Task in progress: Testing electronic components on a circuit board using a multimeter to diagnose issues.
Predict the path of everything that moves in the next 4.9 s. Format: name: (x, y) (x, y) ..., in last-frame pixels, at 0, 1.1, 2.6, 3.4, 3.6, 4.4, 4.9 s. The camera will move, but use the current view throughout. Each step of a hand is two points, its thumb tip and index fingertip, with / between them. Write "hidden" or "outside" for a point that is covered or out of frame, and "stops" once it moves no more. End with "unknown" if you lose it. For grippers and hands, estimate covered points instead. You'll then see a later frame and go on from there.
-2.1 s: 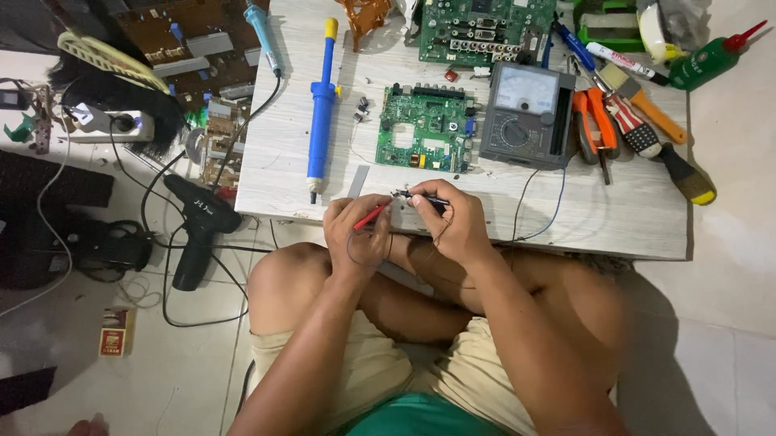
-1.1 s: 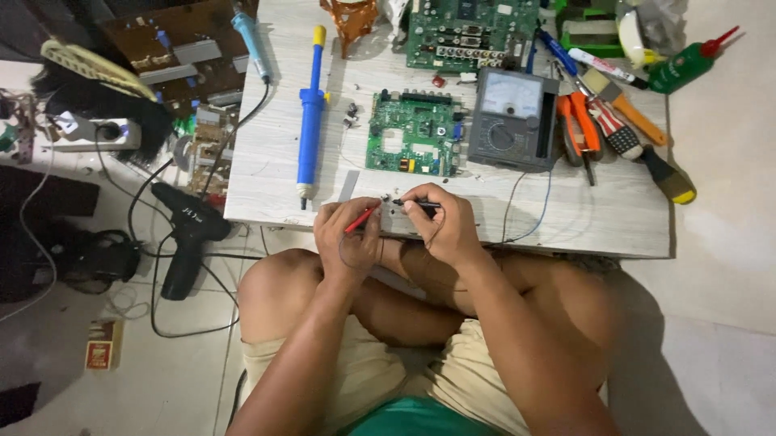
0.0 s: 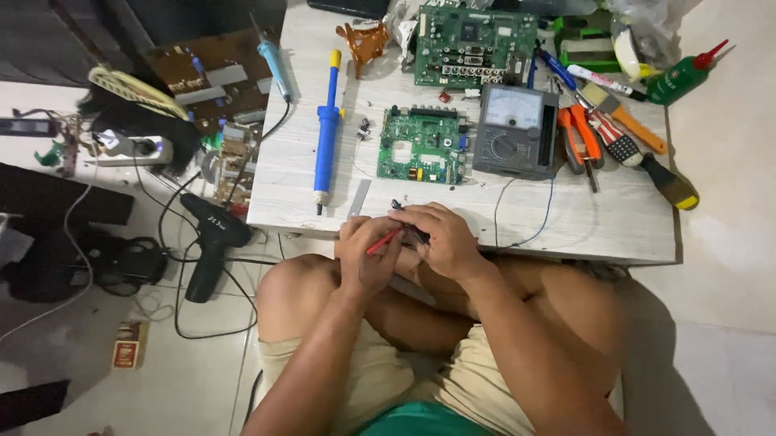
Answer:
red multimeter probe: (382, 242) (472, 161) (520, 173) hidden hidden hidden hidden
black multimeter probe: (417, 233) (491, 188) (524, 195) (490, 223) hidden hidden hidden
small green circuit board with cutouts: (422, 145) (422, 145) (405, 83) (437, 136) (429, 145) stops
left hand: (399, 231)/(397, 220) (363, 139)/(361, 135) (363, 137)/(358, 104) (384, 182)/(373, 142) (378, 190)/(368, 149) (393, 215)/(365, 151) (392, 218)/(362, 150)
right hand: (411, 224)/(394, 209) (475, 179)/(475, 179) (503, 190)/(506, 180) (478, 215)/(482, 211) (481, 227)/(482, 225) (501, 239)/(506, 236) (496, 235)/(510, 236)

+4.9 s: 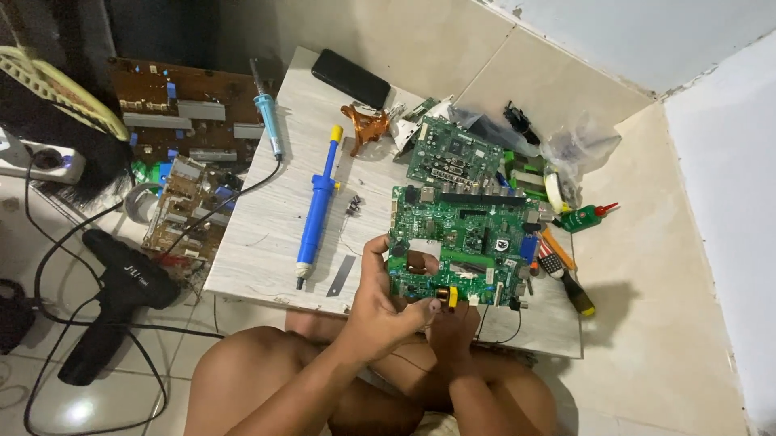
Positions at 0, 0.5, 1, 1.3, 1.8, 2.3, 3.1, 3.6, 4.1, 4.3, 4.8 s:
red multimeter probe: hidden hidden (488, 318) (487, 327) (443, 341) (400, 348) (383, 261) (394, 277) stops
black multimeter probe: hidden hidden (482, 336) (487, 341) (456, 349) (437, 341) (469, 290) (452, 293) stops
small green circuit board with cutouts: (461, 248) (456, 258) (394, 263) (396, 263) (405, 280) stops
left hand: (429, 306)/(401, 237) (432, 316)/(397, 255) (393, 291)/(350, 259) (388, 292)/(351, 257) (384, 318)/(373, 296) (412, 338)/(420, 316) (399, 260)/(398, 248) (408, 272)/(412, 265) stops
right hand: (435, 306)/(447, 308) (428, 297)/(429, 312) (474, 316)/(471, 309) (478, 323)/(474, 314) (439, 331)/(439, 320) (428, 330)/(432, 312) (458, 275)/(453, 272) (441, 284)/(440, 280) stops

